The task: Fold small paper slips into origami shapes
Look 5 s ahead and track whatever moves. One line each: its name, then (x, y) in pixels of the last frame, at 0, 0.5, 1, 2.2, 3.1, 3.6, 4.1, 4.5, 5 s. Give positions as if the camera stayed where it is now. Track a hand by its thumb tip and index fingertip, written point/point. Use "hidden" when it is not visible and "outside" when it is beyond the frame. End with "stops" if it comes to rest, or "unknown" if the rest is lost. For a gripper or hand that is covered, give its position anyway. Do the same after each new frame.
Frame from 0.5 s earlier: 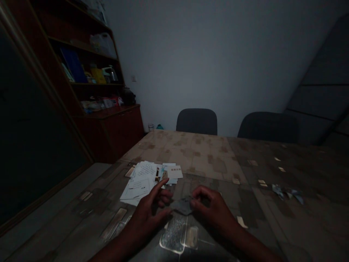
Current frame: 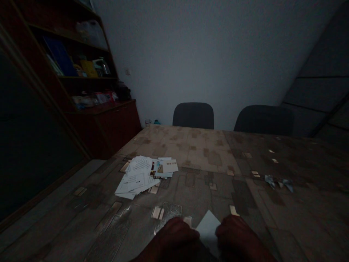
small printed paper slip: (208, 230) (201, 229) (199, 226) (203, 236) (204, 235) (204, 234) stops
left hand: (193, 245)/(197, 241) (188, 236)/(191, 237) (189, 233)/(190, 235) (185, 238)/(191, 237) unknown
right hand: (212, 244)/(223, 252) (206, 232)/(213, 247) (209, 233)/(209, 244) (216, 245)/(221, 252) (216, 234)/(220, 243) (216, 235)/(221, 242) (216, 234)/(219, 240) (215, 231)/(218, 238) (215, 229)/(218, 237)

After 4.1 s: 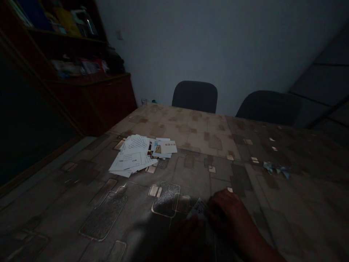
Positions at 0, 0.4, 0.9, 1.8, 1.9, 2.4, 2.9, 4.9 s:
left hand: outside/(206, 245) (196, 256)/(204, 230) (201, 258)/(208, 243) unknown
right hand: (210, 210)/(213, 216) (210, 208)/(212, 214) (209, 207)/(212, 213) (216, 216)/(221, 225) (215, 216)/(220, 225) (230, 224)/(225, 223) (220, 220)/(219, 227) (222, 216)/(221, 226)

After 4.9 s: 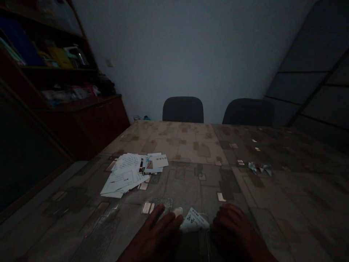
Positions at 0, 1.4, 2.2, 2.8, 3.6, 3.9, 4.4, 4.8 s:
small printed paper slip: (194, 221) (194, 220) (192, 222) (199, 209) (190, 214) (193, 224) (195, 220) (193, 217)
left hand: (177, 235)/(181, 227) (184, 215)/(188, 221) (181, 216)/(185, 221) (173, 202)/(176, 208) (186, 200)/(186, 192) (188, 208)/(191, 196) (184, 226)/(191, 219) (183, 229)/(190, 215)
right hand: (214, 223)/(215, 234) (200, 215)/(197, 216) (199, 212)/(201, 218) (207, 197)/(212, 209) (205, 202)/(201, 201) (201, 215)/(198, 220) (206, 221)/(208, 230) (201, 220)/(202, 225)

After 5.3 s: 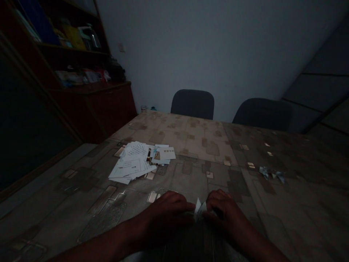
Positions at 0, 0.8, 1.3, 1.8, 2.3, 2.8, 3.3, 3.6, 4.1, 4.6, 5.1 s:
small printed paper slip: (200, 210) (198, 208) (198, 208) (198, 208) (198, 208) (204, 204) (204, 203) (204, 204) (197, 207) (199, 215) (201, 218)
left hand: (189, 221)/(197, 213) (192, 218)/(181, 224) (192, 219)/(183, 222) (190, 220)/(187, 222) (190, 218)/(185, 223) (196, 210)/(201, 212) (198, 207)/(198, 213) (194, 206)/(192, 212) (187, 201)/(183, 205) (178, 211)/(195, 207) (189, 210)/(189, 219)
right hand: (203, 212)/(209, 219) (206, 210)/(206, 214) (208, 210)/(206, 214) (206, 208)/(205, 213) (205, 208)/(207, 214) (210, 201)/(214, 210) (207, 201)/(212, 210) (210, 203)/(207, 190) (213, 204)/(204, 213) (210, 209)/(207, 216) (217, 220)/(211, 222)

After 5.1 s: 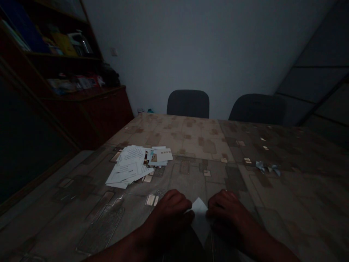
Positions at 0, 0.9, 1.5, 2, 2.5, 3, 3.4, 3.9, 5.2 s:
small printed paper slip: (200, 217) (198, 211) (198, 210) (198, 210) (200, 208) (202, 210) (202, 211) (196, 209) (200, 212)
left hand: (188, 209)/(188, 219) (185, 213)/(186, 215) (184, 214)/(185, 216) (184, 212)/(188, 219) (194, 229)/(200, 222) (195, 232)/(203, 222) (193, 229)/(197, 224) (184, 220)/(192, 216) (183, 217)/(190, 213)
right hand: (216, 217)/(210, 220) (211, 209)/(211, 217) (211, 210)/(210, 214) (211, 211)/(210, 214) (211, 213)/(208, 207) (219, 213)/(215, 217) (221, 221)/(215, 220) (198, 219)/(201, 225) (217, 217)/(214, 226)

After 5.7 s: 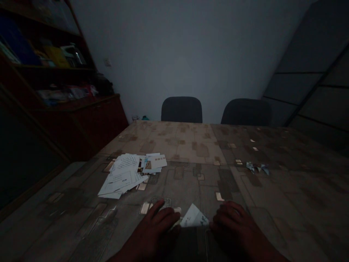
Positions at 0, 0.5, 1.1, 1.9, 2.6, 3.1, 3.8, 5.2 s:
small printed paper slip: (194, 217) (197, 215) (194, 210) (197, 210) (194, 213) (192, 206) (190, 214) (195, 212)
left hand: (176, 226)/(181, 218) (192, 220)/(194, 221) (185, 213)/(192, 218) (176, 207)/(180, 212) (185, 210)/(184, 217) (185, 199)/(186, 200) (188, 204)/(188, 211) (182, 220)/(187, 205)
right hand: (214, 222)/(214, 231) (207, 218)/(210, 225) (201, 210)/(201, 217) (209, 203)/(208, 209) (211, 201)/(210, 207) (201, 204)/(201, 198) (202, 210)/(196, 209) (204, 211)/(197, 213)

